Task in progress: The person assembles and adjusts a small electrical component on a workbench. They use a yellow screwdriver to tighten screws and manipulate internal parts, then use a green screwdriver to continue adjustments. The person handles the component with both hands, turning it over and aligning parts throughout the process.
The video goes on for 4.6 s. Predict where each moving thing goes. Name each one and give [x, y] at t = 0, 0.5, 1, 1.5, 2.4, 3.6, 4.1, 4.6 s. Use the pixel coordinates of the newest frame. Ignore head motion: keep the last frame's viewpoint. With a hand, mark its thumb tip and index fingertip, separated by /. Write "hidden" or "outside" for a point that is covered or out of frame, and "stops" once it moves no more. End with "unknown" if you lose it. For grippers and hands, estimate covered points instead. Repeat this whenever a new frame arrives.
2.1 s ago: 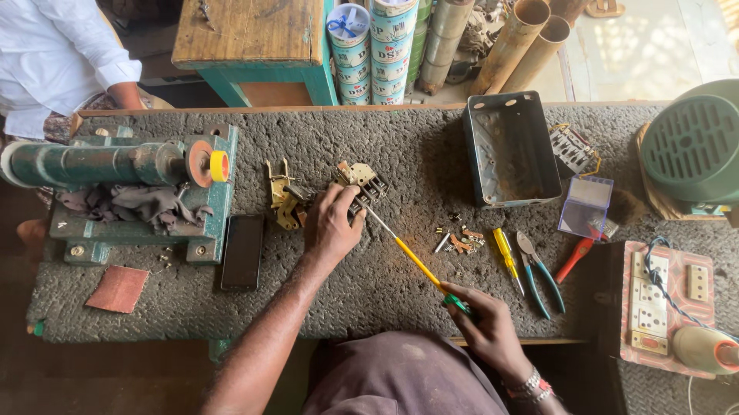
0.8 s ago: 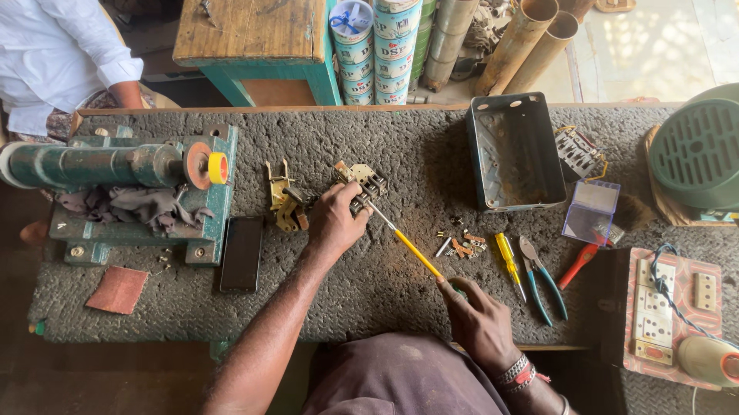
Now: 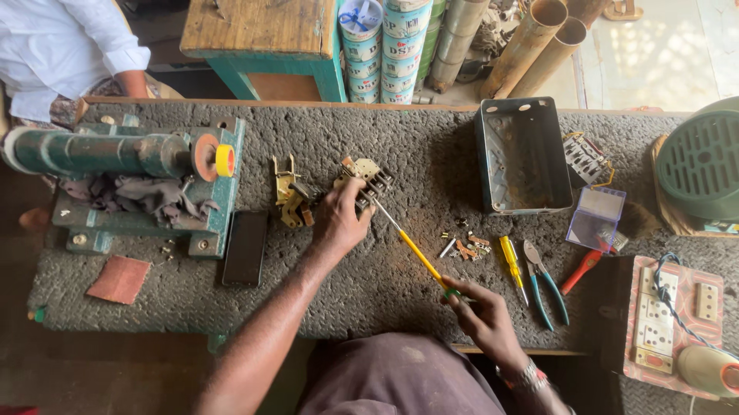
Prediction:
long yellow screwdriver with green handle: [425, 261] [421, 266] [419, 262] [417, 262] [566, 295] [577, 286] stops
black terminal block on brass base plate: [366, 181] [367, 179] [367, 178] [367, 179] [368, 188] [403, 224] [407, 192] [409, 180]
left hand: [368, 204]/[359, 193] [365, 206]/[359, 202] [362, 201]/[358, 201] [359, 202]/[356, 201] [350, 203]/[385, 159] [392, 211]/[382, 195] [311, 204]/[287, 176] [305, 200]/[298, 185]
right hand: [456, 303]/[446, 284] [447, 308]/[440, 285] [448, 306]/[438, 280] [442, 304]/[434, 282] [572, 345]/[583, 325] [407, 270]/[430, 210] [417, 198]/[418, 163] [408, 235]/[410, 214]

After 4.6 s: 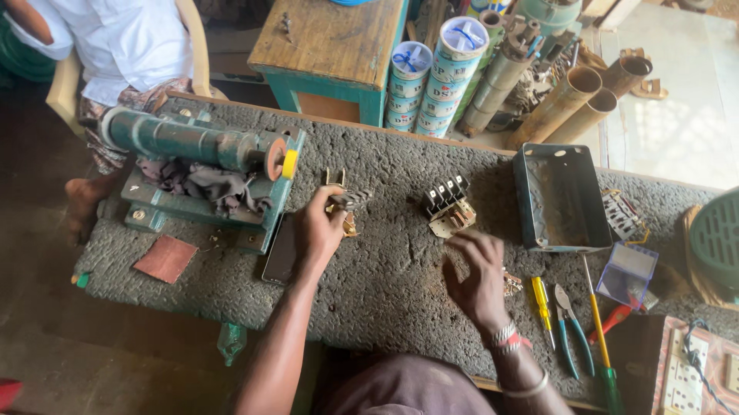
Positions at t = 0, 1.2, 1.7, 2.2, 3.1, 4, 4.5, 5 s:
gray contact carrier with brass bracket: [349, 203] [429, 277] [415, 294] [432, 303] [418, 291] [423, 287] stops
left hand: [344, 210]/[341, 195] [423, 286]/[414, 250] [422, 306]/[418, 279] [440, 323]/[443, 284] [437, 304]/[429, 281] [437, 295]/[431, 275] stops
right hand: [442, 257]/[448, 236] [438, 297]/[427, 272] [488, 302]/[485, 282] [469, 309]/[471, 300] [447, 296]/[451, 282] [448, 292]/[453, 277] stops

